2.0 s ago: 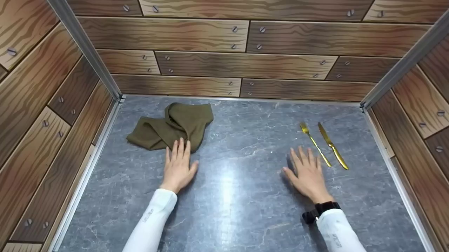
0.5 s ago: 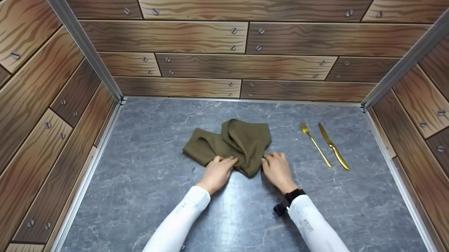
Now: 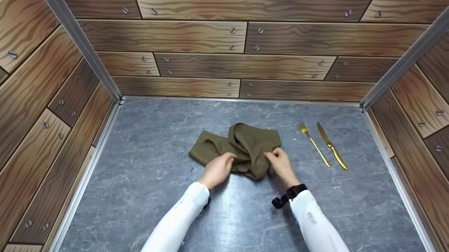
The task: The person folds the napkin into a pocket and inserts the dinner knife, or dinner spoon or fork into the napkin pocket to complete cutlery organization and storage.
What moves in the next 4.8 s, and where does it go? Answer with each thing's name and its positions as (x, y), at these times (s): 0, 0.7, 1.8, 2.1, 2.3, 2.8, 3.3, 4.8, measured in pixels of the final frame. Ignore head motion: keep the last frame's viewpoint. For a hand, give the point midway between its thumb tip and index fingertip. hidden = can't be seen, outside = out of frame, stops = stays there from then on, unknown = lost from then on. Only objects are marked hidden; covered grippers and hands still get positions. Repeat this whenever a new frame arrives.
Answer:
olive green cloth napkin: (240, 149) (239, 147) (234, 142) (234, 139) (233, 139) (233, 139) (233, 139) (231, 143)
left hand: (241, 160) (204, 129) (215, 157) (210, 155) (209, 152) (215, 156) (214, 169) (211, 164)
right hand: (274, 158) (287, 148) (288, 133) (292, 126) (293, 123) (299, 149) (276, 153) (288, 161)

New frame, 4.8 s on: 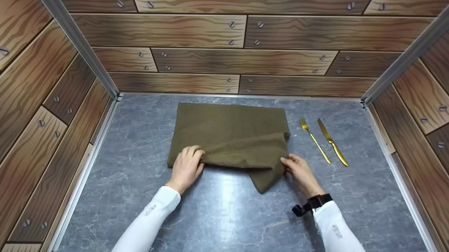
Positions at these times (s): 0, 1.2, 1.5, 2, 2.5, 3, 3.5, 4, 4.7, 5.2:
olive green cloth napkin: (231, 140) (232, 142) (232, 141) (233, 138) (234, 138) (235, 136) (233, 137) (231, 143) (232, 147) (234, 149)
left hand: (211, 161) (207, 165) (203, 164) (183, 155) (189, 147) (192, 147) (188, 146) (178, 158) (174, 180) (196, 166)
right hand: (288, 158) (279, 165) (279, 163) (254, 167) (240, 165) (250, 149) (264, 144) (269, 147) (275, 143) (305, 177)

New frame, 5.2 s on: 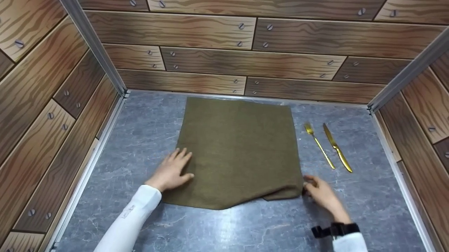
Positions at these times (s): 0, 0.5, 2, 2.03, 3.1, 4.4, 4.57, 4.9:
left hand: (199, 166) (204, 172) (207, 151) (207, 151) (208, 142) unknown
right hand: (308, 181) (306, 179) (282, 160) (282, 160) (289, 146) unknown

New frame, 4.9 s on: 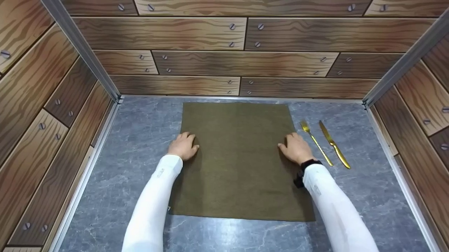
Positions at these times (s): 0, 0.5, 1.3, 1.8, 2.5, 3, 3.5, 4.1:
left hand: (204, 143) (200, 128) (201, 126) (199, 123) (201, 117) (205, 121) (207, 125) (207, 121)
right hand: (288, 143) (291, 130) (289, 125) (289, 124) (285, 127) (287, 124) (284, 126) (279, 131)

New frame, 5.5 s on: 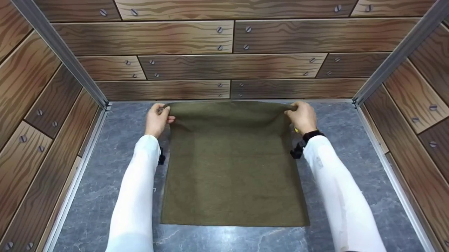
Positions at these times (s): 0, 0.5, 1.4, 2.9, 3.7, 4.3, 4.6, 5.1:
olive green cloth napkin: (231, 160) (231, 158) (232, 150) (232, 157) (231, 162) stops
left hand: (177, 111) (177, 110) (174, 105) (173, 166) (176, 187) (177, 193) stops
right hand: (293, 113) (291, 109) (293, 101) (303, 156) (299, 187) (301, 191) (302, 194) (302, 195)

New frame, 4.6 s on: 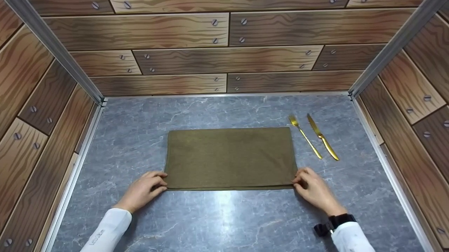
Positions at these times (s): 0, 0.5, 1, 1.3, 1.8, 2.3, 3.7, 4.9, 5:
left hand: (176, 189) (176, 189) (177, 190) (176, 190) (176, 189) (176, 190) (234, 140) (225, 141) (220, 140)
right hand: (299, 186) (298, 187) (300, 188) (299, 186) (301, 185) (300, 185) (238, 140) stops

